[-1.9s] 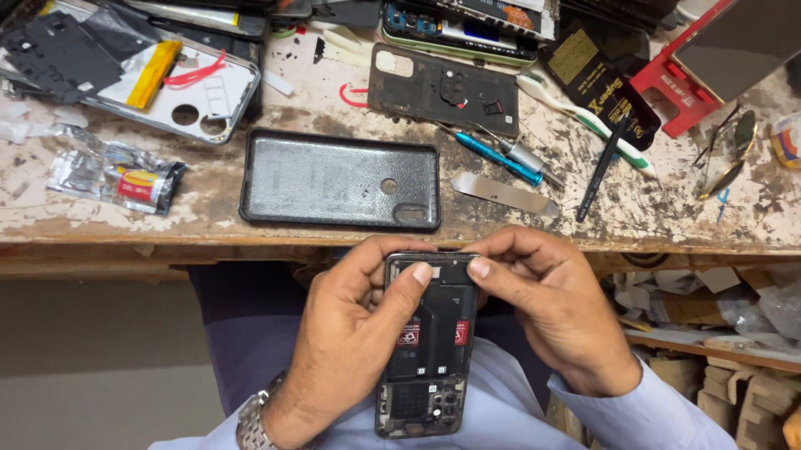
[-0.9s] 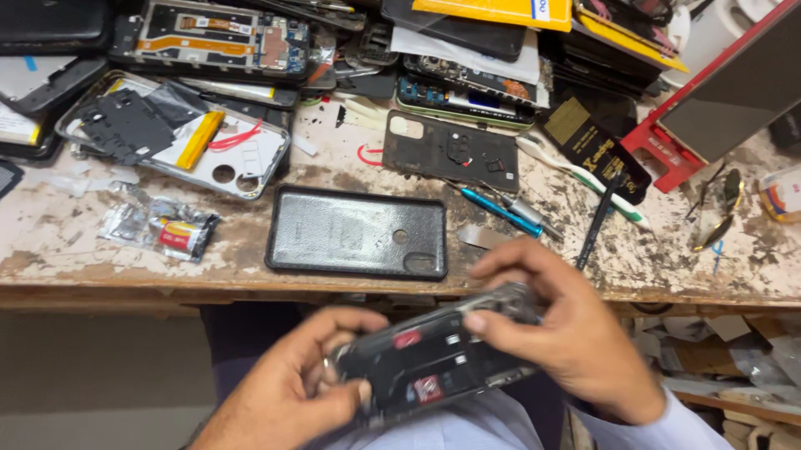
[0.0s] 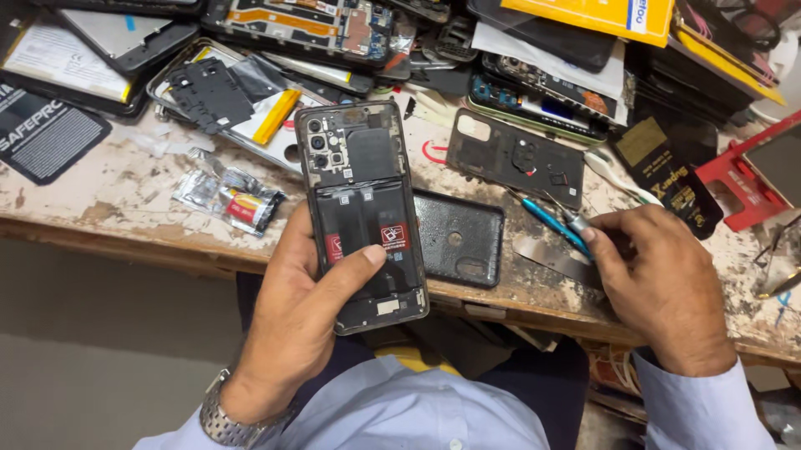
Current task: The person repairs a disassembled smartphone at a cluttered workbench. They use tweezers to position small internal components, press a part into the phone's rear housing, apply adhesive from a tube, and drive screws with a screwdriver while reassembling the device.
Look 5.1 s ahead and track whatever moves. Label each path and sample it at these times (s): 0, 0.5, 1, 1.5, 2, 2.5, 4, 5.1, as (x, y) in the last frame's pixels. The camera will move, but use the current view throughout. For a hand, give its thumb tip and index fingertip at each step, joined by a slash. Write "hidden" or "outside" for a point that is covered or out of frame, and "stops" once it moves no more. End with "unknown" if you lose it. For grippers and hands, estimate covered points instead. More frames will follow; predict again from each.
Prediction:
black smartphone with exposed internals: (362, 215) (329, 189) (313, 194) (328, 204) (366, 220) (383, 237) (353, 202) (404, 239)
silver precision screwdriver: (581, 228) (625, 192) (487, 251) (483, 251) (511, 255) (509, 268) (589, 272) (559, 326)
left hand: (377, 251)/(365, 195) (346, 221)/(332, 168) (332, 225)/(314, 180) (348, 240)/(274, 140) (392, 251)/(406, 224) (407, 268)/(417, 256) (399, 277)/(373, 201) (458, 334)/(438, 208)
right hand: (589, 234)/(599, 228) (626, 201)/(637, 178) (495, 266)/(498, 248) (492, 269)/(493, 251) (534, 266)/(540, 252) (531, 281)/(538, 267) (624, 307)/(639, 290) (580, 366)/(592, 350)

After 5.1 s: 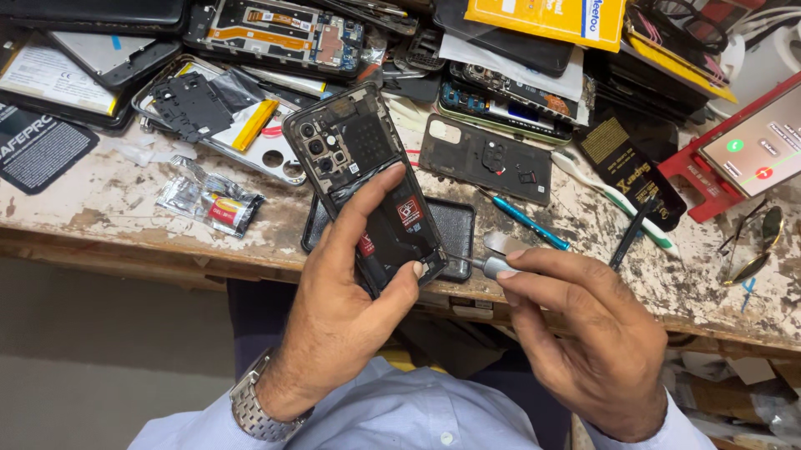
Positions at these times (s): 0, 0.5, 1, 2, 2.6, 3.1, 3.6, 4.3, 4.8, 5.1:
black smartphone with exposed internals: (365, 194) (369, 203) (367, 211) (343, 194) (310, 187) (241, 187) (271, 205) (330, 219) (342, 227) (341, 226)
silver precision screwdriver: (499, 269) (479, 272) (487, 280) (457, 261) (433, 251) (442, 239) (430, 231) (417, 257) (418, 265) (415, 266)
left hand: (413, 272)/(391, 168) (415, 286)/(399, 184) (411, 285)/(391, 181) (391, 272)/(363, 167) (363, 267)/(323, 154) (302, 235)/(268, 166) (321, 244)/(313, 201) (352, 237)/(364, 229) (350, 238)/(368, 234) (355, 243)/(370, 238)
right hand: (512, 295)/(514, 274) (504, 317)/(490, 276) (503, 307)/(496, 265) (473, 291)/(468, 253) (451, 271)/(442, 249) (452, 240)/(455, 227) (441, 240)/(441, 224) (424, 282)/(439, 274) (427, 286)/(445, 284) (423, 290)/(440, 284)

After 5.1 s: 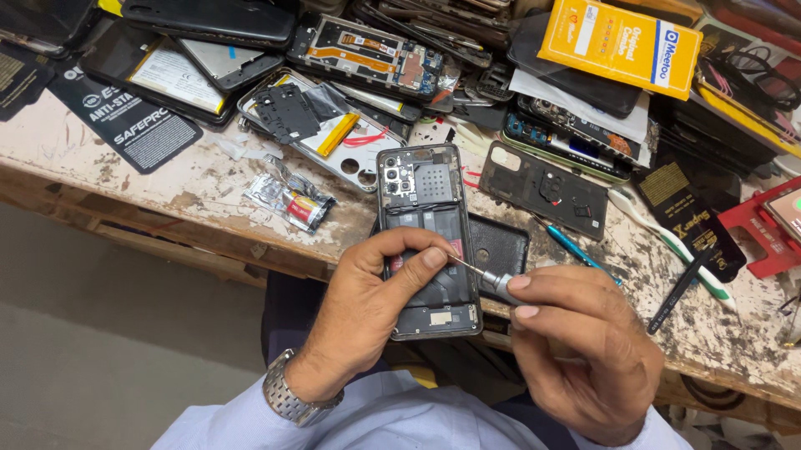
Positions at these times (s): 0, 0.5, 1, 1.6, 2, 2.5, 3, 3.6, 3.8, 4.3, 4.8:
black smartphone with exposed internals: (428, 240) (430, 248) (410, 200) (414, 194) (421, 194) (422, 195) (426, 208) (393, 199) (389, 203) (384, 201) (343, 200)
silver precision screwdriver: (507, 286) (508, 294) (533, 302) (496, 306) (488, 285) hidden hidden hidden hidden hidden outside
left hand: (440, 257)/(453, 254) (442, 262)/(455, 260) (428, 260)/(445, 179) (432, 261)/(440, 175) (440, 267)/(448, 175) (442, 272)/(447, 182) (449, 288)/(453, 197) (428, 255)/(424, 168) (426, 256)/(423, 164) (423, 254)/(418, 165) (384, 233)/(378, 153)
right hand: (508, 309)/(536, 306) (514, 317)/(541, 312) (539, 322)/(564, 314) (504, 332)/(515, 321) (514, 356)/(502, 319) (500, 319)/(502, 283) (525, 368)/(520, 337) outside outside outside outside

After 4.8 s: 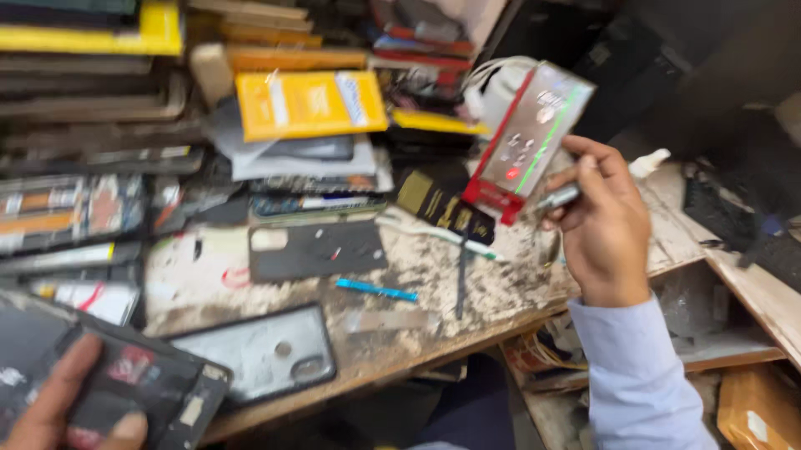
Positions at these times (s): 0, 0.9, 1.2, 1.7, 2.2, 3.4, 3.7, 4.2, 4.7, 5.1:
black smartphone with exposed internals: (88, 381) (73, 399) (189, 371) (208, 372) (206, 380) (199, 375) (155, 330) (127, 323) (145, 321) (143, 333)
silver precision screwdriver: (559, 198) (303, 327) (310, 353) (331, 365) (320, 382) (339, 361) (360, 327) (292, 374) (260, 388) (226, 420)
left hand: (164, 382)/(115, 304) (130, 411)/(113, 367) (230, 391)/(231, 362) (241, 389)/(249, 372) (243, 400)/(250, 381) (233, 389)/(228, 343) (184, 343)/(4, 297) (173, 334)/outside (186, 341)/outside (188, 350)/outside
right hand: (587, 154)/(568, 136) (305, 337)/(305, 301) (316, 363)/(332, 329) (333, 374)/(356, 341) (325, 392)/(346, 360) (342, 369)/(368, 338) (366, 340)/(389, 308) (306, 385)/(301, 360) (278, 392)/(260, 374) (269, 433)/(219, 411)

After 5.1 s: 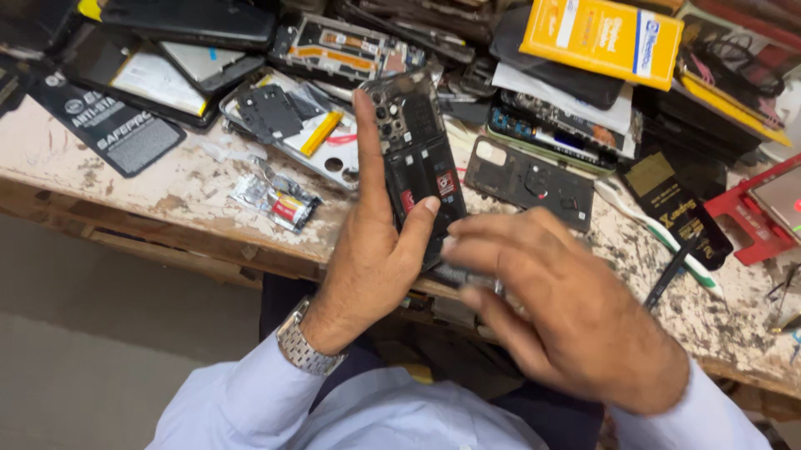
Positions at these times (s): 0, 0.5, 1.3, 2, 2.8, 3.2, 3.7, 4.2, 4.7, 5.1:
black smartphone with exposed internals: (414, 169) (406, 177) (407, 176) (421, 194) (465, 212) (460, 215) (460, 222) (440, 209) (433, 195) (435, 193)
silver precision screwdriver: (456, 266) (457, 270) (597, 228) (620, 191) (574, 248) (570, 255) (573, 267) (602, 287) (573, 291) (556, 291)
left hand: (427, 202)/(349, 97) (420, 211)/(338, 105) (419, 208)/(342, 99) (430, 221)/(402, 129) (489, 232)/(500, 220) (484, 240)/(489, 229) (483, 246)/(487, 237) (469, 232)/(476, 225) (461, 219)/(462, 214) (461, 218)/(463, 213)
right hand: (476, 298)/(462, 255) (459, 297)/(458, 262) (587, 242)/(613, 223) (611, 193)/(628, 174) (567, 262)/(622, 236) (563, 268)/(618, 243) (565, 282)/(620, 260) (596, 301)/(655, 281) (572, 309)/(608, 289) (557, 309)/(584, 290)

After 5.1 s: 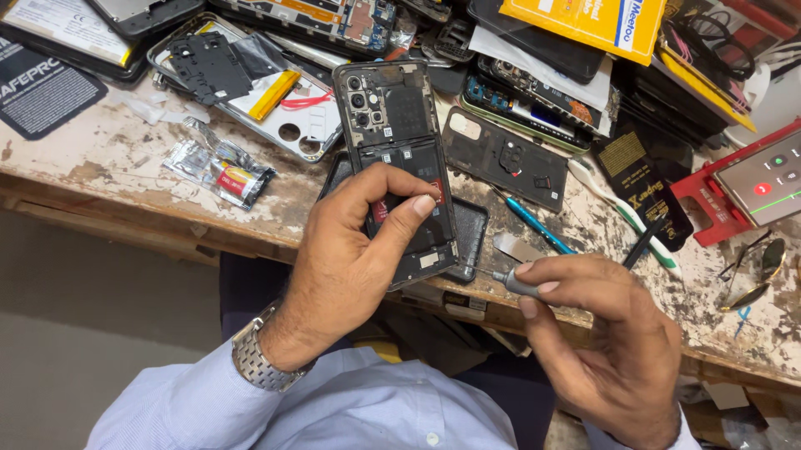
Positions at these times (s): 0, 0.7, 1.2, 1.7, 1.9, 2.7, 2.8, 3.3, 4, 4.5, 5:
black smartphone with exposed internals: (397, 174) (408, 191) (416, 191) (424, 192) (425, 190) (432, 191) (428, 189) (436, 193) (446, 197) (451, 210) (447, 217)
silver precision screwdriver: (526, 285) (505, 289) (521, 301) (514, 292) (516, 288) (522, 294) (510, 288) (535, 305) (615, 277) (558, 270) (549, 277)
left hand: (426, 203)/(428, 197) (436, 225)/(435, 215) (442, 226)/(444, 218) (451, 222)/(453, 215) (451, 219)/(459, 212) (453, 215)/(458, 207) (453, 213)/(456, 205) (458, 218)/(463, 210) (470, 223)/(475, 215) (474, 239)/(479, 230) (470, 249)/(478, 231)
right hand: (526, 303)/(556, 285) (526, 337)/(515, 297) (526, 326)/(525, 287) (511, 305)/(518, 275) (513, 303)/(523, 275) (515, 321)/(526, 289) (508, 311)/(523, 280) (522, 322)/(539, 297) (593, 279)/(645, 270) (545, 279)/(593, 265) (537, 287)/(588, 274)

